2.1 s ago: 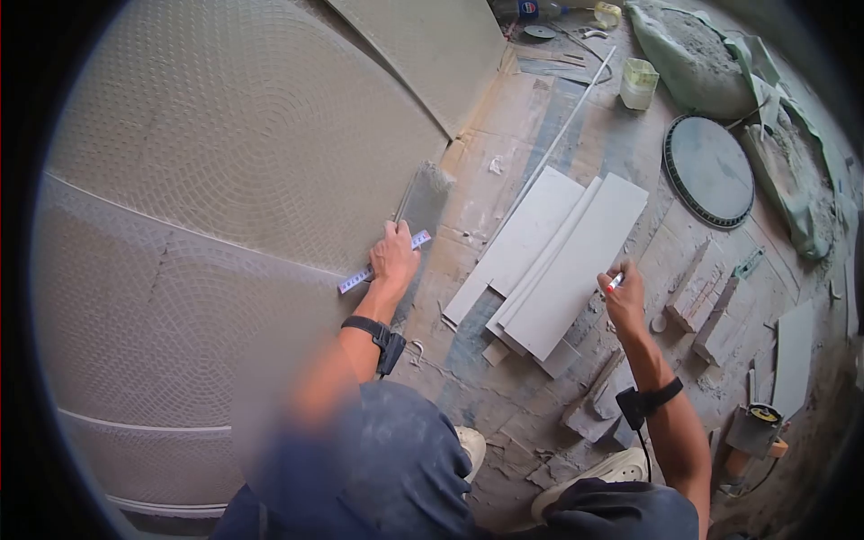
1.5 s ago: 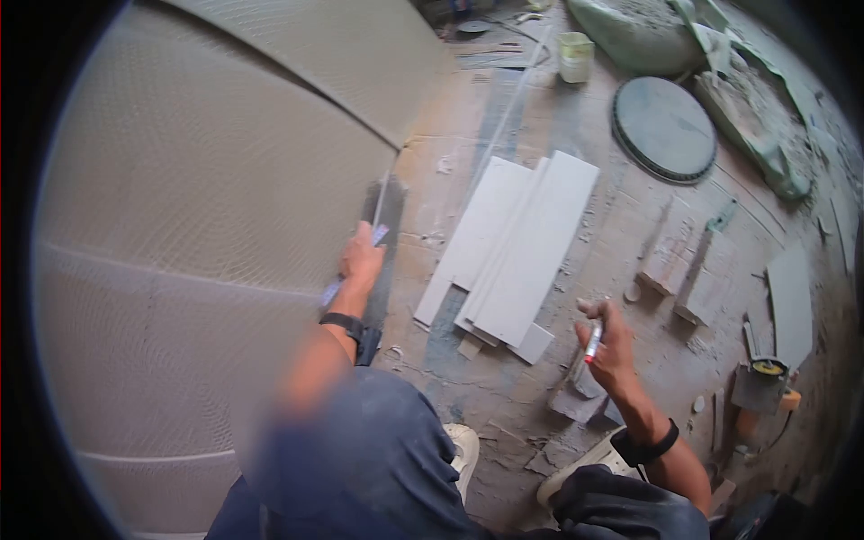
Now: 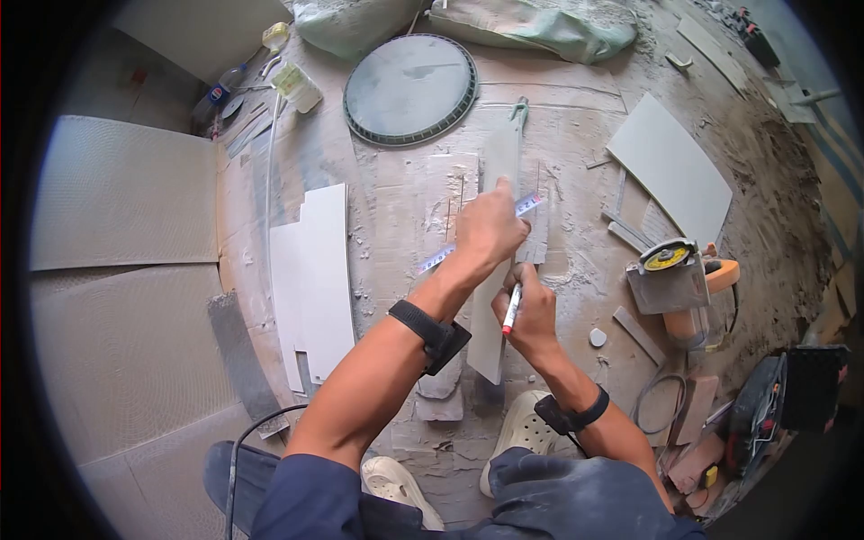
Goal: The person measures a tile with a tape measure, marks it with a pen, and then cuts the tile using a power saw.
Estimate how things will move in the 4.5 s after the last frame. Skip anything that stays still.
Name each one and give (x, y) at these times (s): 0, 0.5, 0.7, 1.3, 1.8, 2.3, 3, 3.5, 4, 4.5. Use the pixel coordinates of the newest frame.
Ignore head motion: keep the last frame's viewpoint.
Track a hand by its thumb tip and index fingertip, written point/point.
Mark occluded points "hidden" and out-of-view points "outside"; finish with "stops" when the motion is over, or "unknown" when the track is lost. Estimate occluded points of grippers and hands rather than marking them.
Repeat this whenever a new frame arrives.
short measuring tape strip: (479, 234) (397, 268) (426, 216) (436, 148) (434, 139) stops
white marker pen with red end: (512, 308) (509, 305) (541, 293) (554, 221) (545, 187) (555, 153) (540, 153) stops
left hand: (516, 222)/(501, 195) (484, 222)/(470, 210) (480, 191)/(469, 196) (496, 138)/(486, 143) (500, 136)/(492, 137) stops
right hand: (501, 294)/(510, 282) (495, 295)/(508, 283) (518, 283)/(535, 268) (531, 206)/(544, 196) (519, 173)/(530, 166) (529, 130)/(521, 129) (517, 134)/(519, 134) stops

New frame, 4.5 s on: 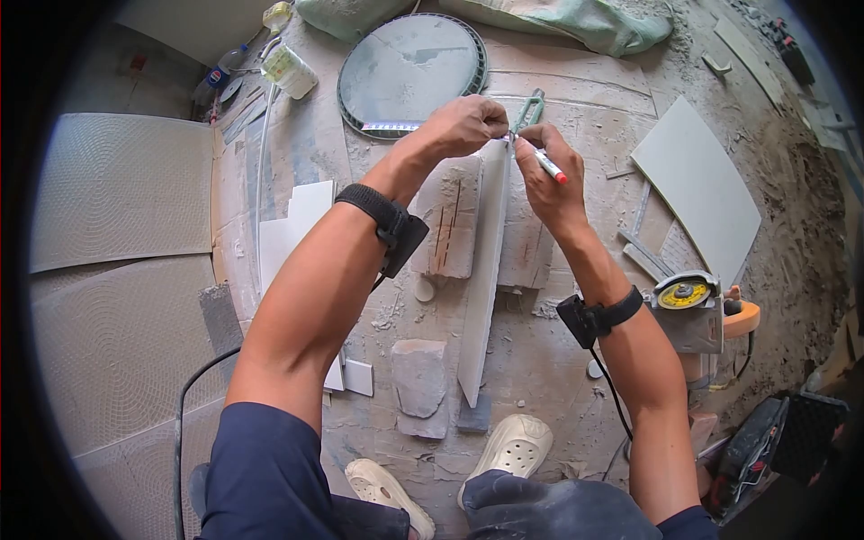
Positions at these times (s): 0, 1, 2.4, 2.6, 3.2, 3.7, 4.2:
short measuring tape strip: (428, 130) (427, 149) (415, 253) (415, 279) (407, 364) (405, 411) (142, 344)
white marker pen with red end: (545, 162) (544, 189) (530, 303) (526, 333) (505, 415) (493, 455) (511, 291)
left hand: (506, 131)/(500, 132) (501, 151)/(489, 152) (489, 253)/(483, 251) (486, 279)/(480, 274) (474, 366)/(468, 359) (466, 416)/(463, 409) (190, 306)/(185, 285)
right hand: (519, 140)/(523, 138) (517, 164)/(521, 162) (507, 282)/(514, 272) (501, 312)/(508, 301) (484, 399)/(493, 388) (476, 445)/(483, 435) (486, 293)/(510, 281)

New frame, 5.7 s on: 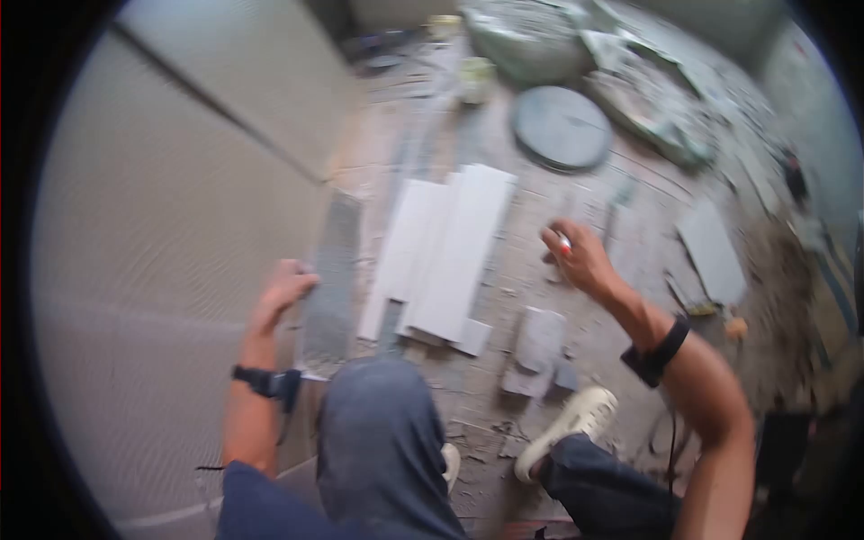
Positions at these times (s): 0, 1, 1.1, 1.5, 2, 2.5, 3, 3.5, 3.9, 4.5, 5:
short measuring tape strip: hidden (592, 291) (569, 283) (513, 248) (532, 243) (569, 212) (590, 178) (591, 173) stops
white marker pen with red end: (563, 244) (651, 274) (646, 269) (629, 261) (619, 269) (615, 279) (675, 245) (664, 215) (656, 208) stops
long tile strip, white with grey back: (331, 283) (615, 280) (607, 276) (601, 270) (594, 270) stops
left hand: (312, 282)/(308, 288) (639, 299)/(627, 282) (632, 287)/(610, 273) (575, 243)/(562, 248) (591, 239)/(580, 240) (615, 220)/(607, 218) (633, 192)/(624, 191) stops
right hand: (542, 232)/(546, 245) (635, 268)/(632, 284) (633, 262)/(630, 278) (623, 256)/(624, 269) (616, 269)/(622, 267) (610, 276)/(619, 265) (670, 225)/(666, 223) (655, 201)/(651, 202) (648, 198)/(645, 197) stops

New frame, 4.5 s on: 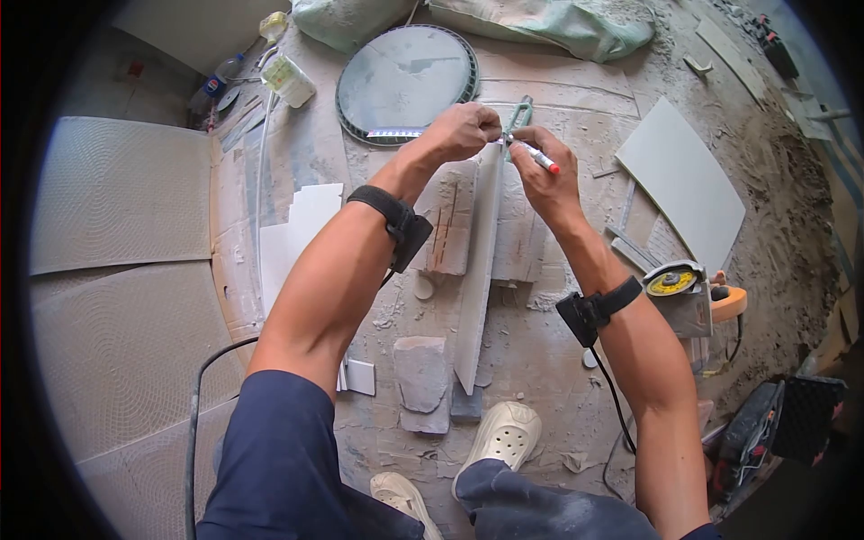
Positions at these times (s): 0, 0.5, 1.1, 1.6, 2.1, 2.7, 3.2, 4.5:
short measuring tape strip: (425, 134) (427, 134) (426, 137) (420, 187) (410, 262) (402, 350) (402, 396) (340, 404)
white marker pen with red end: (537, 155) (538, 155) (536, 160) (533, 215) (522, 289) (510, 370) (498, 415) (418, 378)
left hand: (496, 133)/(492, 134) (496, 134)/(492, 133) (498, 135)/(489, 137) (491, 186)/(486, 183) (482, 261)/(478, 257) (470, 347)/(466, 341) (463, 398)/(461, 393) (374, 398)/(370, 398)
right hand: (514, 143)/(515, 136) (515, 143)/(515, 138) (515, 146)/(515, 141) (511, 204)/(511, 199) (498, 292)/(501, 280) (483, 383)/(488, 368) (473, 433)/(476, 420) (455, 457)/(456, 403)

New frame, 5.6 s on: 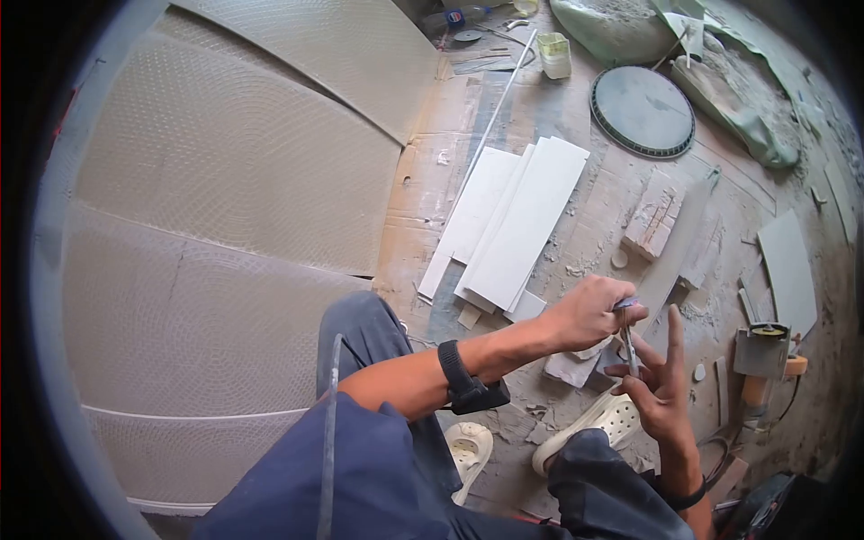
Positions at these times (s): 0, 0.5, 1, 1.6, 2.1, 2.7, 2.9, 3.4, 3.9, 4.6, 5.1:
short measuring tape strip: (624, 304) (381, 206) (417, 234) stops
white marker pen with red end: (629, 344) (496, 276) (403, 230) stops
orange and grey power saw: (764, 362) (764, 362) (764, 362) (764, 362) (764, 362) (750, 388) (726, 392) (772, 254) (750, 183) (743, 182) (741, 181)
left hand: (652, 313)/(620, 314) (424, 207)/(421, 196) (612, 333)/(639, 285) (620, 347)/(648, 302) (623, 344)/(651, 295) (622, 339)/(645, 292) (623, 339)/(648, 293) (627, 322)/(638, 292) stops
right hand: (622, 384)/(666, 312) (690, 395)/(713, 366) (665, 313)/(676, 302) (655, 307)/(660, 299) (814, 348)/(823, 348) (765, 411)/(780, 407) (742, 404)/(746, 394) (795, 252)/(794, 245) (766, 175)/(764, 165) (760, 181)/(760, 174) (758, 178)/(757, 173)

